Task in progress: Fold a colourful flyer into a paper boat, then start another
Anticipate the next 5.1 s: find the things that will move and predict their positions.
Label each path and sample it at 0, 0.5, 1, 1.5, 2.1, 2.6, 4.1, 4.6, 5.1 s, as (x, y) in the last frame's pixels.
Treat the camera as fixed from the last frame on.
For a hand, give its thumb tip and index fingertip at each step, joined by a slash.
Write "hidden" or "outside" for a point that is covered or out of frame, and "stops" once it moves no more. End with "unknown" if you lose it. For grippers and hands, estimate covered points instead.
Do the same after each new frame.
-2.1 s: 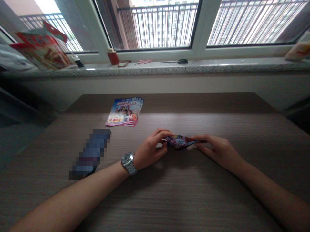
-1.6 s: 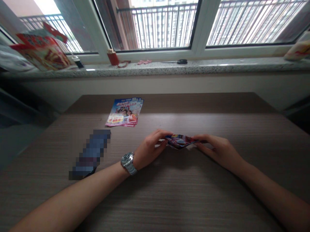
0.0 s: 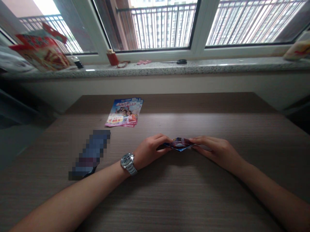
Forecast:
colourful paper boat: (180, 144) (180, 144) (180, 144) (180, 146) (179, 146) (179, 149) (179, 151) (178, 142) (198, 120)
left hand: (170, 150)/(173, 143) (170, 148)/(174, 144) (170, 149)/(173, 143) (172, 151)/(176, 144) (172, 151)/(174, 143) (173, 151)/(176, 145) (175, 157)/(178, 145) (171, 150)/(172, 127) (169, 146)/(171, 133)
right hand: (197, 148)/(189, 142) (196, 148)/(188, 142) (195, 149)/(188, 142) (194, 151)/(187, 145) (194, 149)/(187, 144) (187, 156)/(183, 145) (186, 156)/(180, 144) (196, 145)/(190, 141) (209, 127)/(208, 125)

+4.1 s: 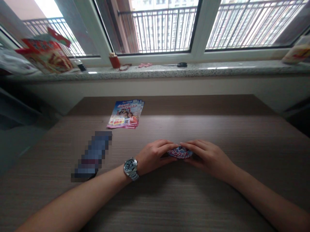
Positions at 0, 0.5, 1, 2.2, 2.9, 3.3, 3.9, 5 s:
colourful paper boat: (180, 153) (179, 144) (199, 123) (201, 122) stops
colourful flyer sheet: (124, 113) (124, 113) (124, 113) (124, 113) (124, 113) (125, 114) (139, 116) (175, 134)
left hand: (176, 159)/(179, 147) (173, 152)/(173, 129) (170, 148)/(172, 135) (170, 150)/(172, 139) (167, 145)/(169, 134) (148, 129)/(143, 117) (157, 135)/(152, 125) (179, 169)/(185, 153)
right hand: (187, 158)/(181, 146) (196, 147)/(191, 144) (210, 129)/(208, 128) (203, 136)/(204, 136) (192, 146)/(194, 148) (193, 146)/(194, 149) (192, 146)/(194, 148) (190, 148)/(183, 137)

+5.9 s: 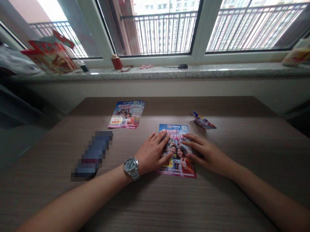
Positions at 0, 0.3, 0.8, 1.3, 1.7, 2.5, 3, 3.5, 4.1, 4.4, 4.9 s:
colourful flyer sheet: (176, 150) (176, 150) (175, 150) (175, 149) (175, 148) (175, 146) (175, 146) (176, 144) (176, 142) (175, 139) (178, 141)
left hand: (173, 155)/(172, 136) (175, 156)/(172, 137) (169, 149)/(166, 132) (169, 147)/(165, 131) (169, 148)/(165, 131) (173, 157)/(177, 141) (173, 157)/(177, 142) (175, 175)/(182, 152) (170, 155)/(180, 150) (171, 153)/(178, 150) (171, 150)/(175, 139)

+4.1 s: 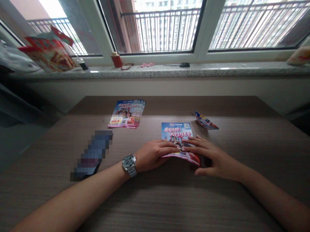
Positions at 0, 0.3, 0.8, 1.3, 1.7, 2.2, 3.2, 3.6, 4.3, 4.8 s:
colourful flyer sheet: (178, 144) (178, 141) (180, 143) (181, 143) (181, 146) (182, 147) (181, 150) (180, 150) (181, 151) (181, 152)
left hand: (172, 157)/(182, 152) (172, 155)/(180, 151) (172, 151)/(177, 140) (170, 147)/(172, 132) (172, 151)/(177, 143) (173, 153)/(178, 148) (173, 152)/(176, 143) (171, 150)/(172, 136) stops
right hand: (195, 173)/(184, 149) (198, 154)/(191, 149) (198, 149)/(194, 148) (195, 150)/(192, 144) (194, 152)/(188, 143) (193, 151)/(189, 150) (192, 154)/(187, 143) (191, 152)/(187, 141) (191, 153)/(187, 139) (191, 152)/(188, 139)

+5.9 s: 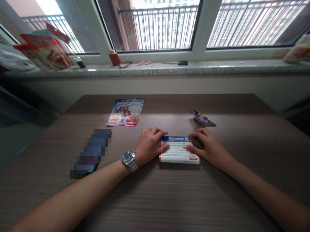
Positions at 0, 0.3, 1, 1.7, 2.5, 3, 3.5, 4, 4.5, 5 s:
left hand: (168, 146)/(169, 135) (166, 143)/(169, 135) (167, 143)/(168, 135) (166, 143)/(167, 136) stops

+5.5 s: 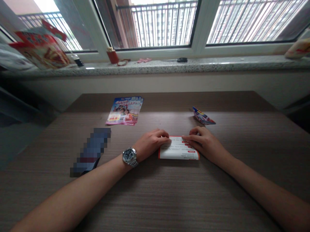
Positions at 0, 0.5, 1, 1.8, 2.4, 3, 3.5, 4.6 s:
left hand: (167, 142)/(171, 143) (166, 144)/(174, 143) (167, 146)/(176, 140) (174, 156)/(178, 145) (174, 154)/(178, 145) (173, 150)/(177, 146) (173, 153)/(178, 146) (173, 155)/(177, 146)
right hand: (188, 141)/(182, 138) (188, 141)/(182, 139) (188, 141)/(182, 138) (189, 140)/(183, 137) (187, 149)/(178, 143) (184, 151)/(179, 147) (184, 153)/(177, 147) (183, 155)/(179, 145)

